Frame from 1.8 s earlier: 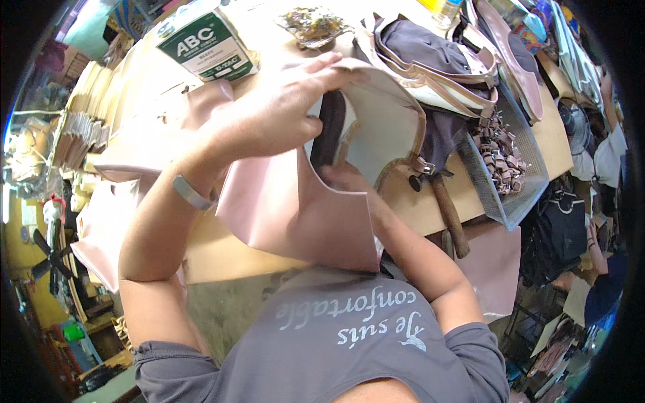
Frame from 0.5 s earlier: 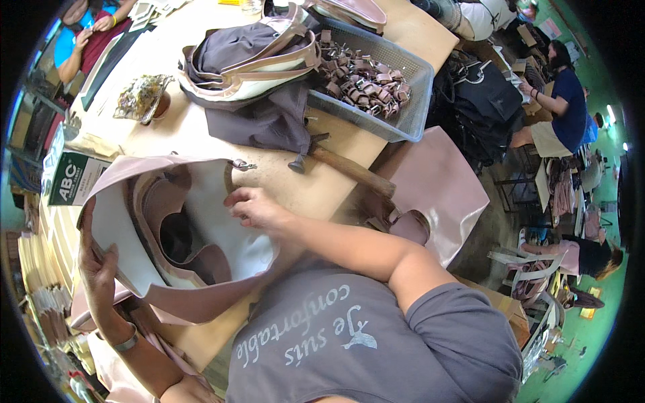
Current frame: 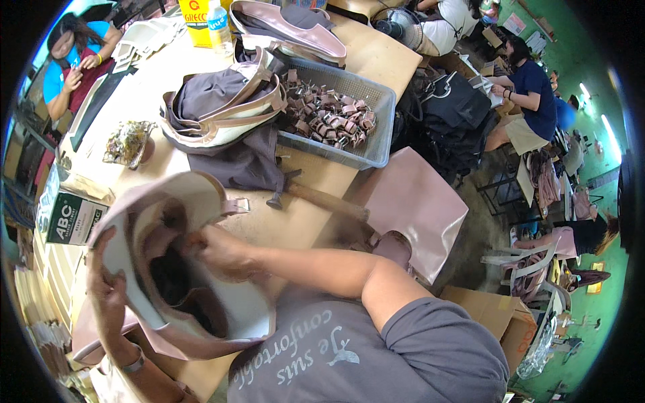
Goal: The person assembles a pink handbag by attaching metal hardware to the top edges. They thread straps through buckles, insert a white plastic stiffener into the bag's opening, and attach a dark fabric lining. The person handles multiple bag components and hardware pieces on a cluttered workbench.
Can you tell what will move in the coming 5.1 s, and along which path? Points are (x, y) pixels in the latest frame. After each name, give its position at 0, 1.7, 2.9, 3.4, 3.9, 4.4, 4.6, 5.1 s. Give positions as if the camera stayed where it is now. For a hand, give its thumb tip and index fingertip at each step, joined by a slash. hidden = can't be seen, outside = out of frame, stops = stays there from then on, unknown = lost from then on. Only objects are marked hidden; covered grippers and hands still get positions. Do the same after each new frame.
pink handbag with white interior: (176, 267) (454, 193) (427, 205) (402, 193) stops
pink handbag with dark lining and buckles: (89, 332) (89, 332) (89, 332) (89, 332) (89, 332) (97, 348) (89, 372) (87, 363)
left hand: (119, 285)/(107, 234) (476, 243)/(487, 236) (401, 240)/(411, 234) (249, 242)/(244, 236) (170, 339)/(170, 332) (165, 339)/(153, 339) (136, 332)/(123, 343) (125, 345)/(100, 342)
right hand: (197, 256)/(184, 247) (435, 234)/(445, 227) (389, 280)/(386, 280) (300, 266)/(291, 263) (146, 260)/(146, 241) (154, 270)/(152, 259) (158, 274)/(157, 266) (159, 283)/(167, 285)

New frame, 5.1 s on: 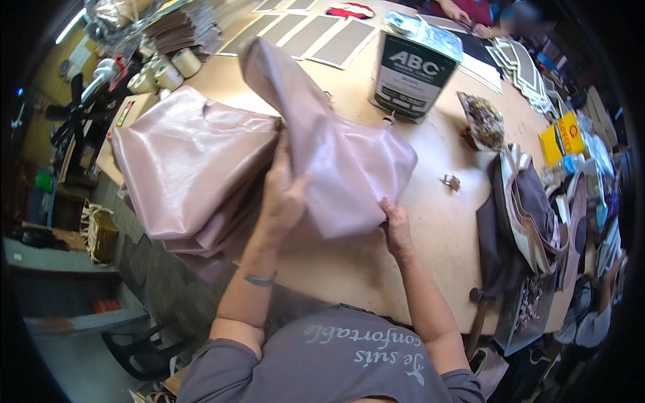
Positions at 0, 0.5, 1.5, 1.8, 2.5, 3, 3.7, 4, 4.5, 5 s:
pink handbag with dark lining and buckles: (333, 151) (317, 162) (314, 159) (312, 146) (337, 152) (337, 152) (327, 154) (330, 153) (354, 180) (365, 206)
metal buckle with pink tab: (450, 182) (450, 182) (459, 183) (483, 220) (527, 301) hidden hidden hidden hidden hidden
pink bag shell without buckles: (192, 163) (192, 163) (192, 163) (192, 163) (192, 163) (192, 163) (192, 163) (192, 163) (186, 152) (191, 138)
stack of pink bag shells: (207, 227) (207, 227) (207, 227) (207, 227) (207, 227) (207, 227) (207, 227) (216, 222) (212, 214) (212, 199)
left hand: (308, 173)/(292, 127) (275, 187)/(274, 185) (348, 229)/(360, 202) (333, 201)/(341, 177) (397, 244)/(414, 232) (410, 236)/(421, 225) (288, 221)/(285, 205) (275, 222)/(264, 213) (272, 193)/(261, 181) (273, 168)/(266, 161)
right hand: (382, 199)/(374, 203) (435, 195)/(404, 190) (459, 189)/(458, 178) (481, 223)/(484, 217) (533, 303)/(535, 300) (538, 293)/(542, 283) (406, 169)/(412, 151) (414, 172)/(412, 160) (449, 223)/(449, 207) (457, 263)/(463, 247)

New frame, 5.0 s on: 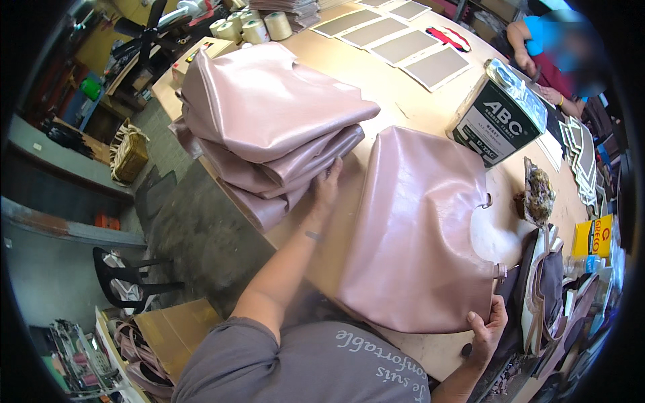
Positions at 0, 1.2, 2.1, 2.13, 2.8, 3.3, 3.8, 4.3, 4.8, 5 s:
pink handbag with dark lining and buckles: (421, 232) (382, 187) (374, 189) (374, 189) (374, 189) (374, 189) (367, 172) (376, 173) (367, 146) (358, 142)
pink bag shell without buckles: (272, 99) (280, 75) (252, 15) (240, 10) (456, 259) (500, 339) (498, 339) (534, 308) (524, 279) (531, 281)
stack of pink bag shells: (267, 166) (263, 117) (303, 121) stops
left hand: (336, 159)/(330, 149) (322, 116)/(320, 94) (250, 18)/(238, 25) (243, 12)/(231, 19) (480, 288)/(501, 231) (443, 267)/(451, 240) (416, 194)/(421, 184) (374, 141)/(398, 129) (318, 95)/(335, 70) (287, 75)/(310, 44)
right hand: (472, 314)/(481, 302) (411, 283)/(421, 267) (468, 325)/(470, 319) (461, 321)/(464, 312) (438, 287)/(436, 274) (521, 400)/(530, 386) outside/(532, 389) (560, 371)/(569, 346) (550, 332)/(556, 315) (556, 324)/(561, 298)

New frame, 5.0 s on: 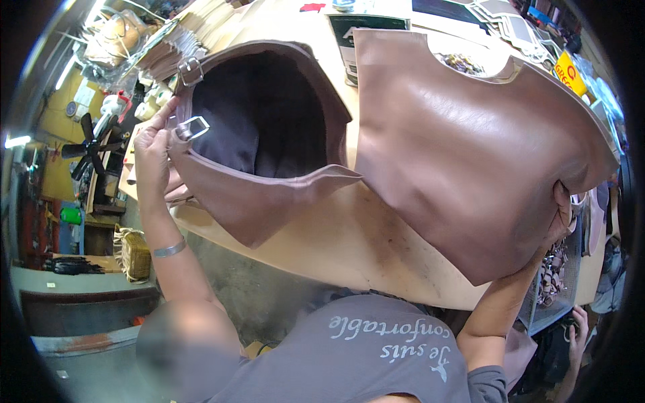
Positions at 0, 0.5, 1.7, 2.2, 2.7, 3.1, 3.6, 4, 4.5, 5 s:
pink handbag with dark lining and buckles: (262, 141) (262, 141) (280, 140) (290, 140) (304, 134) (299, 142) stops
pink bag shell without buckles: (479, 156) (414, 178) (400, 155) stops
left hand: (168, 133)/(173, 102) (163, 110)/(179, 70) (259, 84)/(261, 69) (312, 108)/(312, 102) (401, 190)/(410, 169) (429, 263)/(441, 258) (422, 265)/(433, 260) stops
right hand: (559, 187)/(548, 156) (463, 160)/(460, 151) (321, 184)/(332, 188) (434, 241)/(437, 229) (474, 289)/(477, 282) (459, 293)/(461, 286) (457, 284)/(458, 277) (460, 273)/(461, 269) (444, 276)/(446, 268) (445, 270)/(448, 263)

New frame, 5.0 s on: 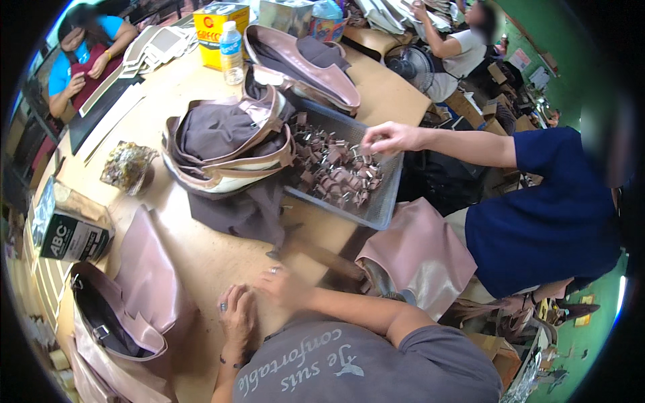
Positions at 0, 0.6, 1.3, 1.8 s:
right hand: (263, 291)/(258, 286) (272, 280)/(267, 278) (274, 172)/(267, 169) (314, 98)/(315, 89)

